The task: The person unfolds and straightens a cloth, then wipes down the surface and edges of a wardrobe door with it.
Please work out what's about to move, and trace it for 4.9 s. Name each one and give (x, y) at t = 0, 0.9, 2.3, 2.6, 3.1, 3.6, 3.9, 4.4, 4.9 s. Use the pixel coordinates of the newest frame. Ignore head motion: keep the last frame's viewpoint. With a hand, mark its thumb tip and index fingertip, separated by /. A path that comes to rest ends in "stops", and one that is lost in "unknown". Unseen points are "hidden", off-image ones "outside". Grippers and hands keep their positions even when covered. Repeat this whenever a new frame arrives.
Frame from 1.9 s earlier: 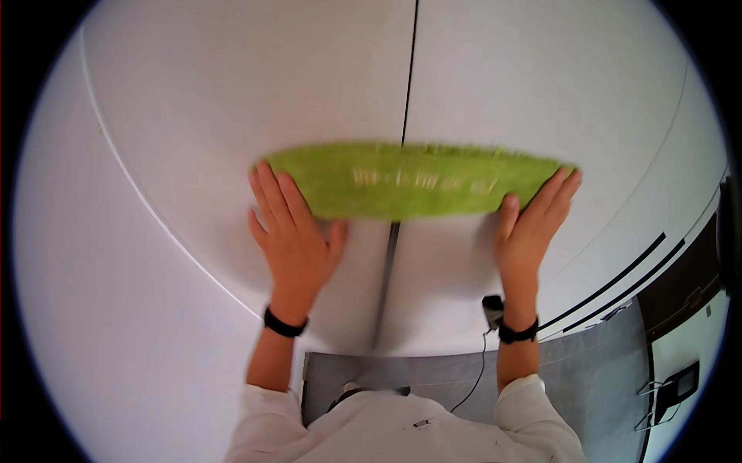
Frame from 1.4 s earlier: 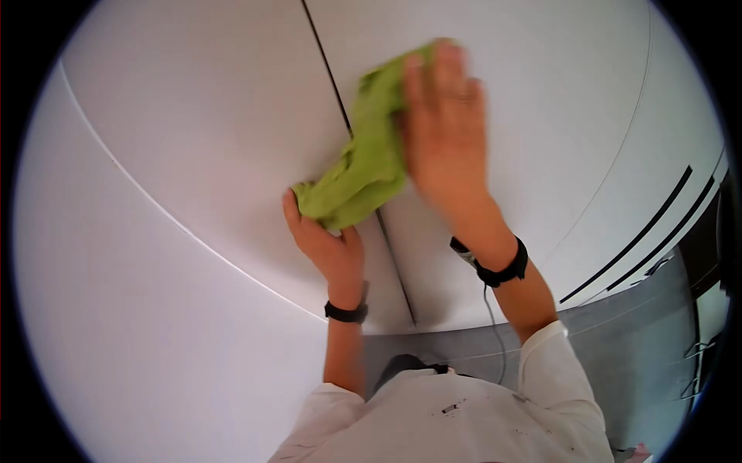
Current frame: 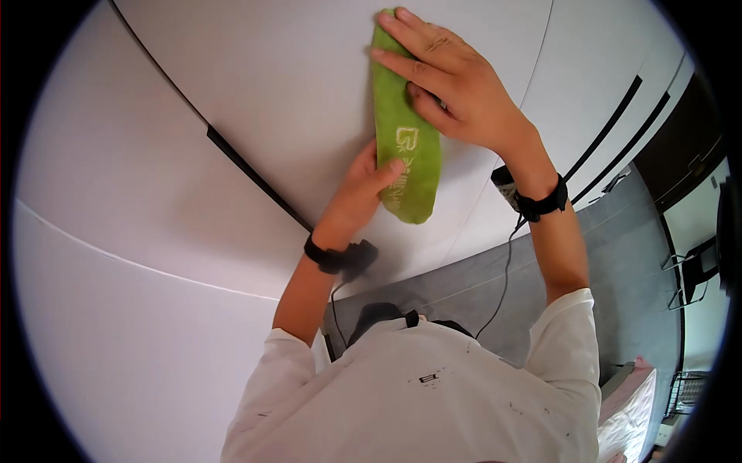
green cloth with printed characters: (407, 145) (406, 261) (454, 226) (443, 230) (417, 226) (396, 236) (401, 221) (406, 209) (406, 201)
left hand: (405, 165)/(411, 138) (406, 232)/(421, 234) (444, 221)/(439, 205) (436, 227)/(426, 208) (392, 222)/(395, 216) (365, 222)/(381, 229) (370, 212)/(394, 220) (386, 207)/(389, 204) (371, 201)/(386, 187)
right hand: (424, 84)/(384, 49) (413, 248)/(403, 227) (473, 206)/(461, 204) (469, 212)/(457, 209) (456, 207)/(438, 208) (426, 221)/(422, 225) (429, 203)/(420, 214) (438, 197)/(432, 207) (445, 190)/(435, 194)

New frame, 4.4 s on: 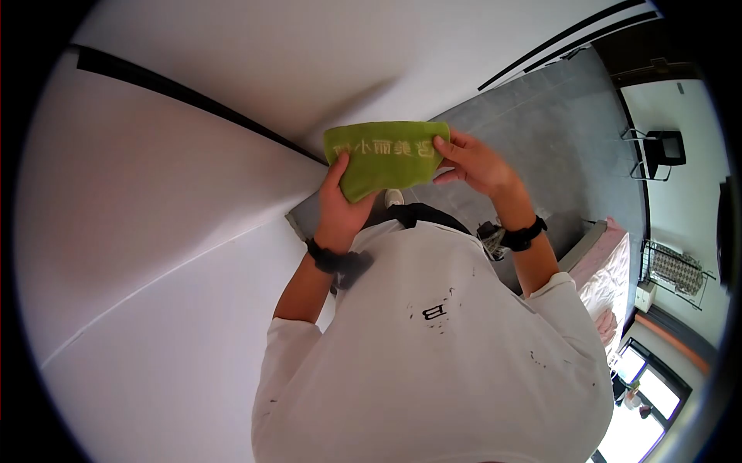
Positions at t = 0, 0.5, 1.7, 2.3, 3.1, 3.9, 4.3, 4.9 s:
green cloth with printed characters: (388, 155) (394, 155) (394, 160) (421, 157) (650, 39) (649, 35) hidden hidden
left hand: (360, 162)/(356, 148) (341, 172)/(356, 141) (352, 174)/(366, 164) (386, 188)/(366, 124) (637, 43)/(647, 54) (642, 44)/(644, 22) unknown
right hand: (436, 136)/(422, 142) (451, 131)/(429, 129) (457, 140)/(438, 131) (493, 128)/(465, 98) (659, 41)/(664, 46) (654, 49)/(652, 27) unknown

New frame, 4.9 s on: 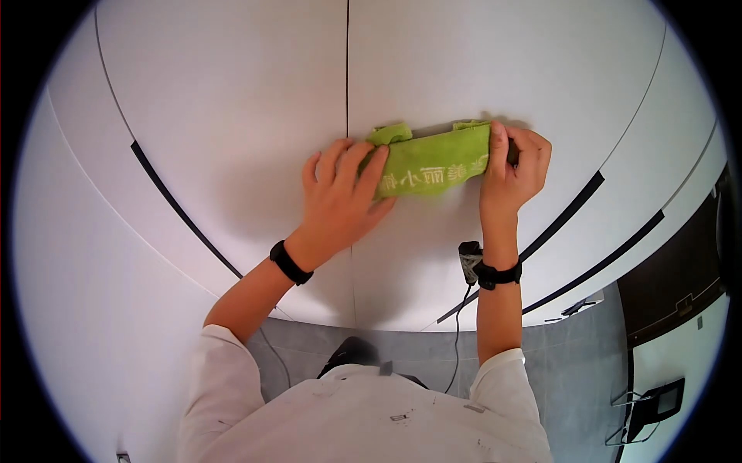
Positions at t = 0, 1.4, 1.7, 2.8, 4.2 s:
green cloth with printed characters: (431, 162) (315, 258) (201, 257) (125, 209) (129, 210)
left hand: (382, 195)/(383, 155) (272, 258)/(274, 232) (178, 239)/(176, 219) (125, 246)/(136, 225) (117, 229)/(119, 223)
right hand: (493, 126)/(503, 128) (360, 256)/(375, 217) (234, 290)/(228, 264) (125, 173)/(119, 161) (147, 170)/(137, 167)

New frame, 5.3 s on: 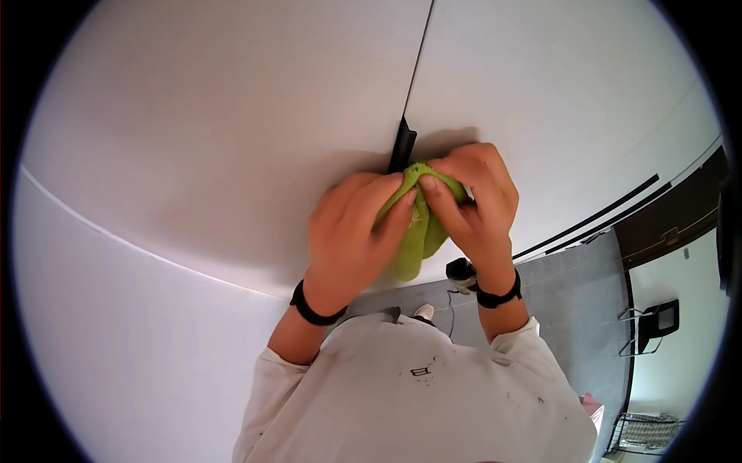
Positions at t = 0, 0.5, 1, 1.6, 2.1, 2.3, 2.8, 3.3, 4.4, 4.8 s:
green cloth with printed characters: (420, 220) (432, 211) (434, 202) (394, 214) (373, 234) (376, 233) (366, 242) (377, 235) (385, 231) (383, 238)
left hand: (401, 196)/(398, 180) (422, 173)/(417, 156) (430, 180)/(418, 164) (375, 217)/(362, 185) (317, 268)/(315, 249) (333, 276)/(331, 255) (316, 284)/(315, 260) (329, 281)/(331, 257) (329, 253)/(333, 237) (331, 253)/(330, 252)
right hand: (422, 178)/(435, 166) (433, 152)/(445, 139) (429, 144)/(433, 128) (419, 149)/(422, 138) (421, 147)/(427, 137) (419, 147)/(422, 134) (413, 151)/(414, 139) (426, 142)/(426, 131) (443, 148)/(443, 139) (442, 158)/(444, 148)

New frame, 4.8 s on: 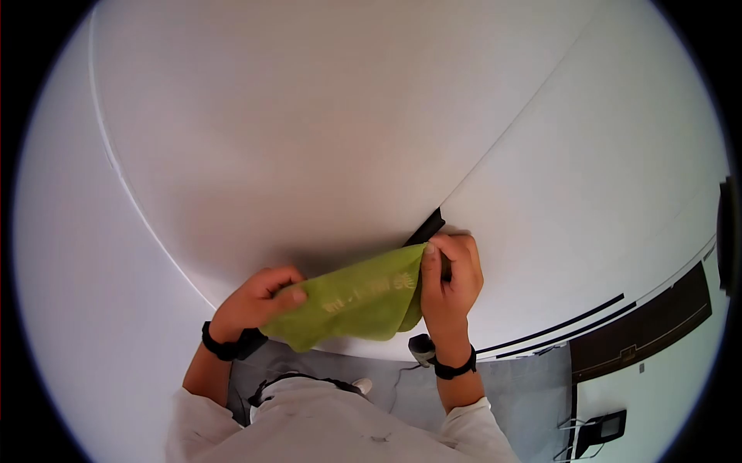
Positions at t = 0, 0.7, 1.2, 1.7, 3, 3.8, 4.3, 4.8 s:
green cloth with printed characters: (356, 300) (364, 291) (386, 293) (396, 300) (428, 318) (341, 311) (325, 272) (304, 331)
left hand: (304, 298)/(302, 297) (304, 319)/(296, 315) (314, 327)/(305, 318) (322, 344)/(326, 330) (423, 413)/(431, 395) (249, 343)/(260, 326) (223, 251)/(225, 253) (213, 290)/(224, 256)
right hand: (428, 247)/(433, 239) (423, 238)/(432, 228) (450, 248)/(455, 236) (452, 238)/(464, 237) (445, 241)/(460, 239) (425, 243)/(438, 238) (421, 248)/(435, 240) (412, 355)/(418, 339)

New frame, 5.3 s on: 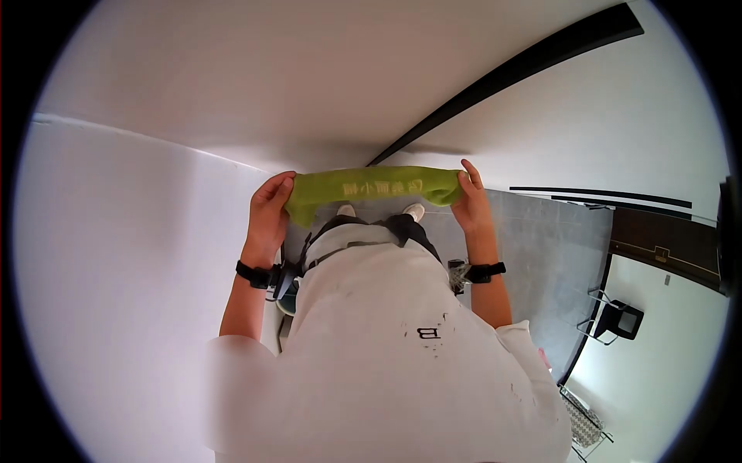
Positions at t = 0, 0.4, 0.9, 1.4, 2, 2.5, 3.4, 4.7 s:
green cloth with printed characters: (376, 188) (365, 190) (383, 190) (381, 212) (388, 207) (377, 203) (361, 213) (371, 192)
left hand: (286, 181)/(295, 174) (299, 187)/(303, 166) (306, 188)/(298, 186) (303, 213)/(316, 205) (328, 213)/(335, 208) (322, 212)/(324, 208) (331, 216)/(318, 212) (329, 197)/(338, 183)
right hand: (463, 175)/(462, 160) (432, 192)/(432, 174) (457, 194)/(459, 188) (451, 224)/(439, 212) (446, 215)/(444, 206) (428, 212)/(430, 199) (400, 214)/(410, 202) (426, 180)/(416, 169)

